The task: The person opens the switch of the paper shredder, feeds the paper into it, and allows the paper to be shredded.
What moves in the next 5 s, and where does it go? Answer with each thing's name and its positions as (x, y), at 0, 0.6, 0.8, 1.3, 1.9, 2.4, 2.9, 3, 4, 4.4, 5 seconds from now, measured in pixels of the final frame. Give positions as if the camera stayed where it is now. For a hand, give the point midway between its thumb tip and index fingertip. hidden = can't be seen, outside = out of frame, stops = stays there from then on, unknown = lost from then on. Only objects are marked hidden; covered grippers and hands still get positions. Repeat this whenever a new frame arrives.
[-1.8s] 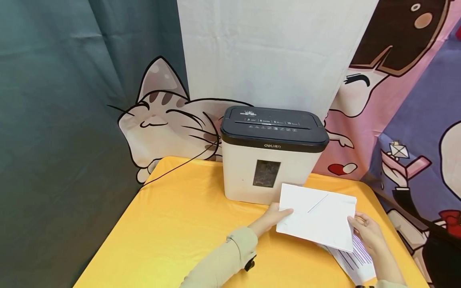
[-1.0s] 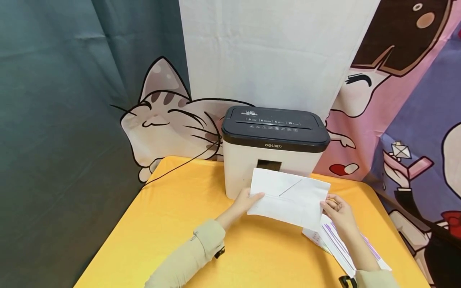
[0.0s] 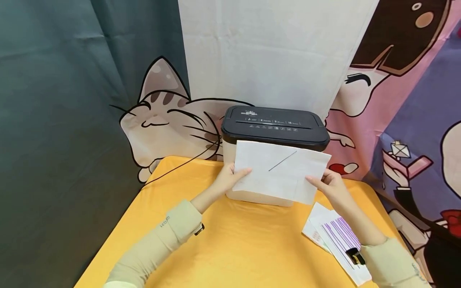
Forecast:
white paper with a diagonal line: (281, 171) (281, 162) (282, 155) (280, 143) (281, 122) (285, 102) (283, 102) (283, 103) (286, 105) (283, 108) (280, 112)
left hand: (251, 171) (249, 160) (249, 155) (245, 143) (247, 121) (251, 104) (252, 102) (252, 102) (255, 105) (254, 108) (250, 113)
right hand: (307, 177) (309, 169) (312, 164) (313, 151) (322, 134) (325, 113) (320, 110) (320, 109) (320, 111) (318, 115) (313, 119)

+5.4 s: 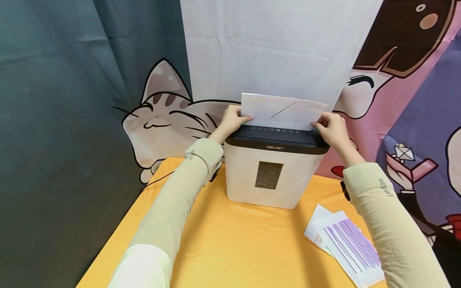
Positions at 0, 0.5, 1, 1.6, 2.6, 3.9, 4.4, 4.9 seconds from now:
white paper with a diagonal line: (282, 115) (282, 114) (282, 112) (289, 101) (288, 114) (281, 173) (282, 188) (281, 194)
left hand: (251, 116) (247, 110) (247, 110) (248, 108) (243, 126) (238, 179) (239, 194) (241, 200)
right hand: (315, 124) (313, 122) (315, 115) (325, 101) (329, 118) (318, 179) (317, 195) (317, 202)

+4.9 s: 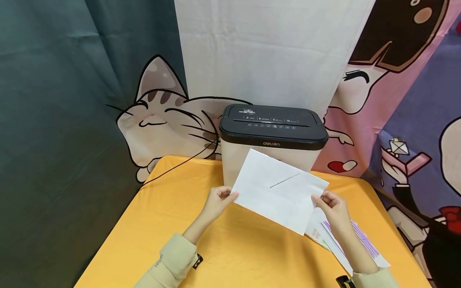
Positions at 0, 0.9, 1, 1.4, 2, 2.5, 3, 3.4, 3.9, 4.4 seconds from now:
white paper with a diagonal line: (278, 190) (286, 200) (285, 200) (284, 202) (279, 202) (273, 205) (263, 217) (256, 222) (240, 226) (218, 227)
left hand: (238, 197) (249, 211) (249, 211) (248, 211) (246, 211) (243, 210) (229, 217) (220, 223) (212, 226) (189, 222)
right hand: (313, 198) (319, 203) (318, 203) (313, 202) (314, 200) (305, 198) (299, 210) (294, 215) (298, 217) (310, 221)

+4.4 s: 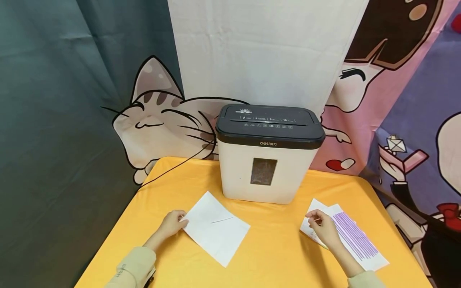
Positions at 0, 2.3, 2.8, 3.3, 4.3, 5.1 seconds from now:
white paper with a diagonal line: (216, 228) (203, 230) stops
paper with purple stripes: (350, 238) (348, 241) (348, 240) (347, 238) (296, 223) (275, 219)
left hand: (187, 223) (234, 209) (239, 213) (246, 215) (263, 219) (258, 220)
right hand: (308, 220) (368, 249) unknown

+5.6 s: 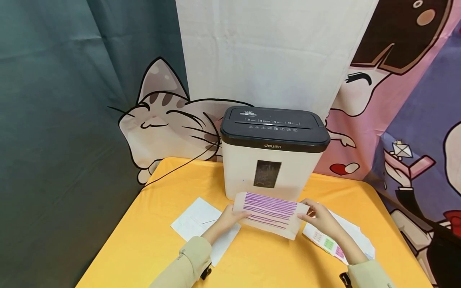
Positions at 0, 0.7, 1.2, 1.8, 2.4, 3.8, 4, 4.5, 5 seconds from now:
paper with purple stripes: (269, 214) (267, 198) (267, 194) (267, 178) (270, 151) (279, 105) (279, 106) (278, 111) (277, 111)
left hand: (250, 213) (247, 197) (244, 195) (241, 181) (238, 156) (245, 105) stops
right hand: (297, 213) (290, 205) (291, 203) (295, 185) (302, 163) (315, 116) (313, 116) stops

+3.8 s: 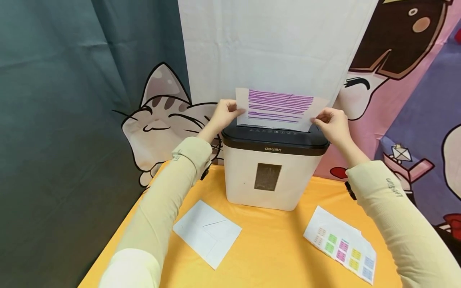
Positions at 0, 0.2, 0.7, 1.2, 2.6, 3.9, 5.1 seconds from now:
paper with purple stripes: (279, 109) (279, 109) (278, 114) (277, 114) (274, 123) hidden hidden
left hand: (246, 108) (246, 109) (247, 114) (245, 111) (245, 118) (247, 121) (252, 146)
right hand: (314, 119) (313, 119) (311, 124) (310, 122) (306, 126) (313, 127) (344, 162)

